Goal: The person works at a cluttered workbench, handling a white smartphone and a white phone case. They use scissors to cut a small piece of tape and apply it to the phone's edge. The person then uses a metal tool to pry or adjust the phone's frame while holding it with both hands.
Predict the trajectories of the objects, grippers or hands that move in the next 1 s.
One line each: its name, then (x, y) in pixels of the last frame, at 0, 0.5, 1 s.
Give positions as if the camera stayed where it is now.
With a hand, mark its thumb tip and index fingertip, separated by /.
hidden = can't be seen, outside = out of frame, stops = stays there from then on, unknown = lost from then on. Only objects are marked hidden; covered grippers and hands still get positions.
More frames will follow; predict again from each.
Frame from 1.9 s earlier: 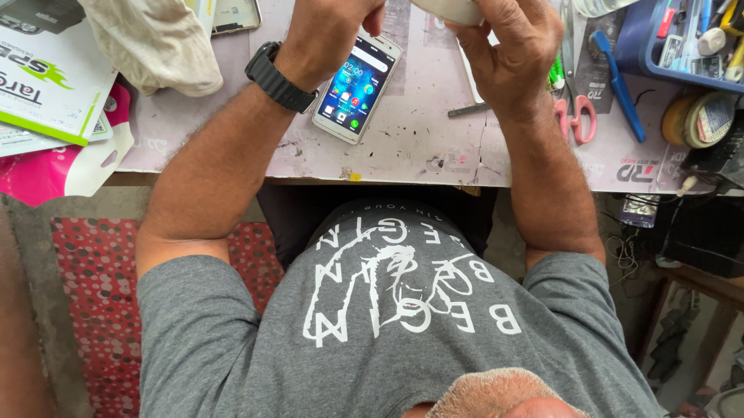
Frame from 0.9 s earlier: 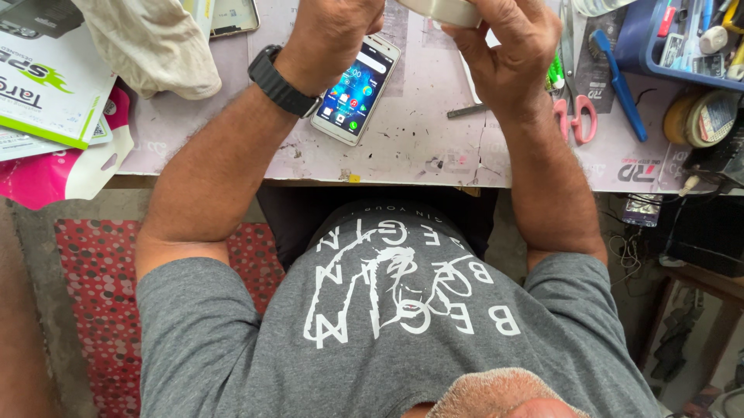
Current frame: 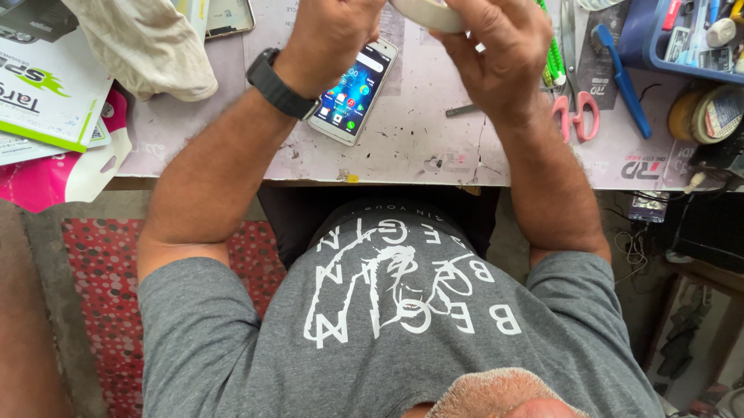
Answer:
roll of white tape: (429, 12) outside hidden
left hand: outside/(368, 24) outside/(378, 9) outside
right hand: (429, 21)/outside (440, 19)/(454, 2) (447, 14)/(458, 7)

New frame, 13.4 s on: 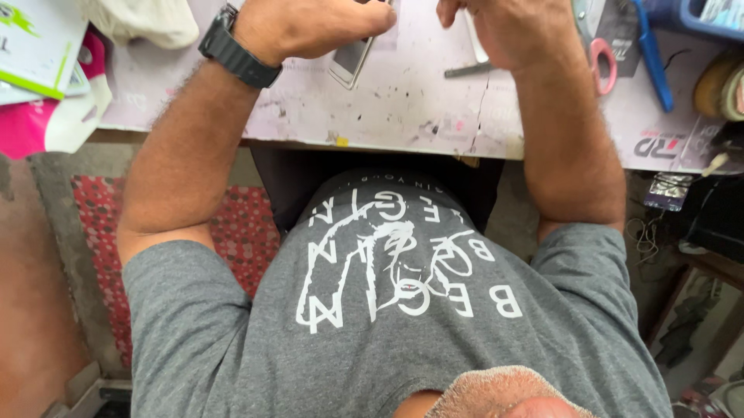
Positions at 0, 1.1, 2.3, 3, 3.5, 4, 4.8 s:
white smartphone: (355, 49) (383, 27) outside stops
left hand: (382, 15)/(361, 24) (400, 20)/(378, 8) outside outside outside (411, 3)/outside (418, 3)/outside

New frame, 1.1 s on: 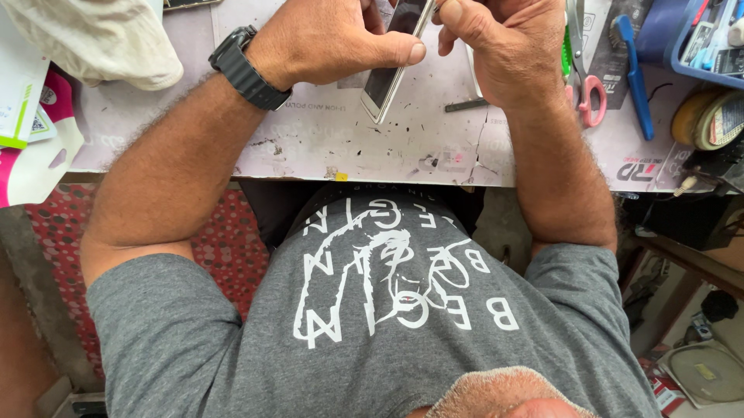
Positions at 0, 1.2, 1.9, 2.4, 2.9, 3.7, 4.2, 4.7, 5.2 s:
white smartphone: (395, 56) (423, 19) (425, 23) (424, 23) (423, 22) (427, 22) (426, 22) (415, 35) (411, 35)
small thin metal tool: hidden outside outside outside outside outside outside outside (438, 2)
left hand: (415, 53)/(389, 33) (436, 33)/outside (435, 33)/outside (436, 37)/outside (431, 39)/outside (439, 41)/outside (435, 39)/outside (431, 42)/outside (429, 43)/outside
right hand: (456, 12)/outside (479, 18)/outside (487, 14)/outside (477, 18)/outside (472, 19)/outside (471, 8)/outside outside (469, 1)/outside (446, 4)/outside

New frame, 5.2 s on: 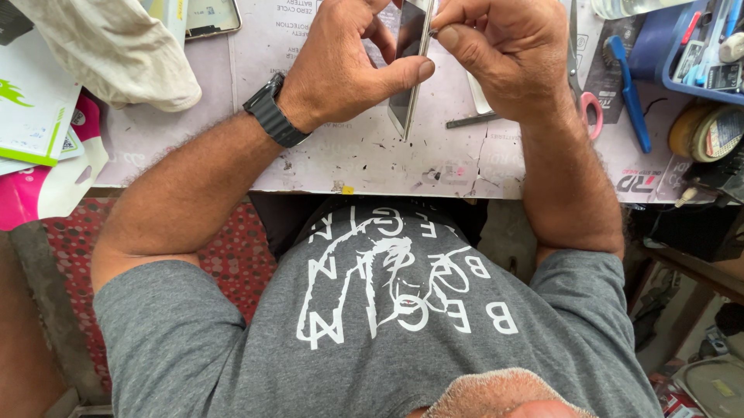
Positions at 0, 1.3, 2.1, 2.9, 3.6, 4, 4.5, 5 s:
left hand: (426, 69)/(423, 13) (423, 71)/(425, 10) (424, 70)/(423, 13) (424, 70)/(421, 7) (427, 68)/(421, 13) (429, 67)/(421, 19) (425, 64)/outside (424, 66)/outside
right hand: (441, 34)/(444, 29) (434, 33)/(441, 29) (431, 33)/(439, 25) (432, 32)/(438, 25) (433, 24)/(438, 25) (438, 25)/(439, 23) (433, 25)/(441, 18) (431, 24)/(444, 10)

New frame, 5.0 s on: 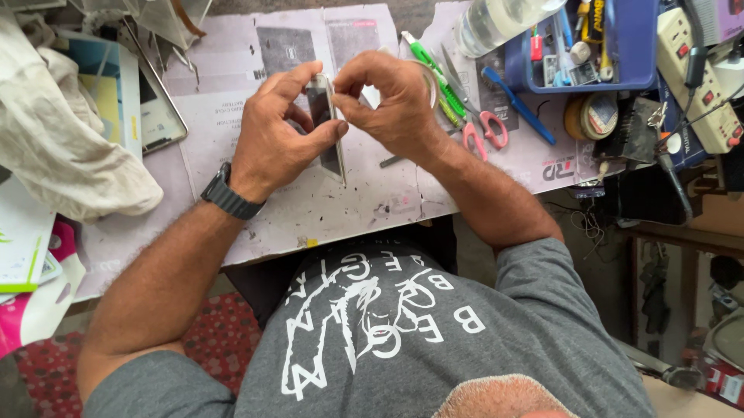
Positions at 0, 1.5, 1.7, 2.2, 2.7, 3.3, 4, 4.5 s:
left hand: (343, 126)/(318, 62) (337, 130)/(326, 101) (339, 129)/(326, 98) (335, 127)/(324, 87) (336, 129)/(323, 93) (335, 132)/(322, 90) (348, 138)/(319, 81) (349, 137)/(320, 82)
right hand: (337, 96)/(342, 85) (343, 96)/(341, 95) (338, 97)/(338, 90) (334, 105)/(335, 96) (336, 103)/(339, 100) (354, 100)/(354, 113) (354, 100)/(361, 115) (354, 101)/(360, 109)

